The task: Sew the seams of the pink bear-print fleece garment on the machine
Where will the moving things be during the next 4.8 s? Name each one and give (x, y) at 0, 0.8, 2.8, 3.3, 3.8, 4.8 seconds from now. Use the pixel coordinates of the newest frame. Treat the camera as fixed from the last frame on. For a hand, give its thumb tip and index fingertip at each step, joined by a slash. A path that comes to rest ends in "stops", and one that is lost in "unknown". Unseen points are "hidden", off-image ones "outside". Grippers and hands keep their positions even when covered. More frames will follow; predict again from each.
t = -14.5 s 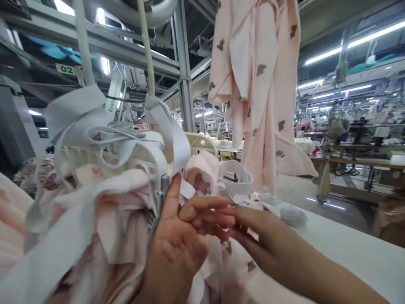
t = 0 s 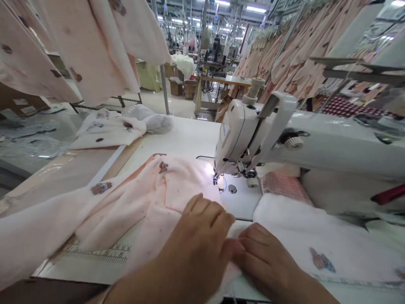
pink bear-print fleece garment: (146, 211) (146, 199) outside hidden (115, 216) (134, 198)
left hand: (238, 235)/(233, 228) (227, 261)/(222, 229) outside (173, 279)/(180, 274) (202, 186)/(203, 188) (216, 218)/(219, 189)
right hand: (238, 256)/(228, 255) (236, 247)/(227, 247) unknown

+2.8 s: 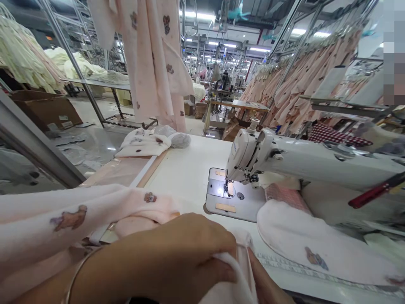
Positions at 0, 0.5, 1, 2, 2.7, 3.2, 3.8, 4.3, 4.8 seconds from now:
pink bear-print fleece garment: (130, 215) (116, 215) (152, 206) (168, 194) (170, 190) (172, 179) (173, 169) (180, 172) (179, 174)
left hand: (227, 264)/(224, 265) (215, 214)/(215, 218) (216, 190)/(216, 192) (228, 213)/(230, 192) (223, 201)/(225, 202) (221, 185)/(218, 188) (221, 174)/(222, 174) (213, 202)/(216, 201) (218, 205)/(216, 210)

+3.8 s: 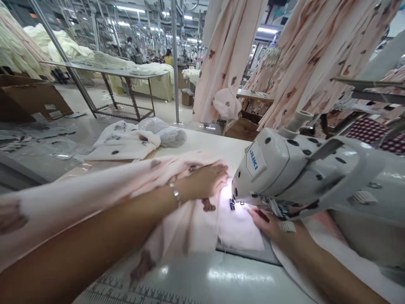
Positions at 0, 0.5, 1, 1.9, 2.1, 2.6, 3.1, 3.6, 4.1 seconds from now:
pink bear-print fleece garment: (158, 182) (165, 190) (165, 192) (165, 192) (165, 192) (166, 189) stops
left hand: (225, 188)/(225, 188) (213, 241)/(218, 239) (220, 242)/(218, 250) (219, 243)/(224, 239) (226, 246)/(224, 241) (229, 217)/(228, 210) (228, 220)/(226, 203) (229, 223)/(230, 189) (231, 222)/(229, 225)
right hand: (259, 218)/(254, 221) (236, 251)/(227, 239) (241, 248)/(235, 248) (239, 247)/(232, 246) (239, 248)/(235, 251) (240, 239)/(230, 232) stops

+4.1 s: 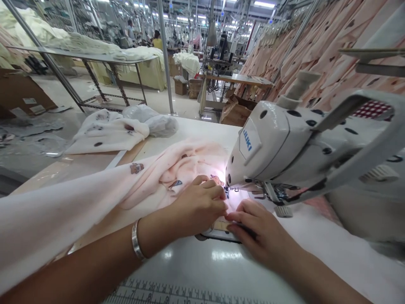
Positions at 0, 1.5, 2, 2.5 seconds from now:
pink bear-print fleece garment: (158, 177) (158, 178) (159, 179) (168, 174)
right hand: (234, 226)/(226, 221) (263, 213)/(257, 213) unknown

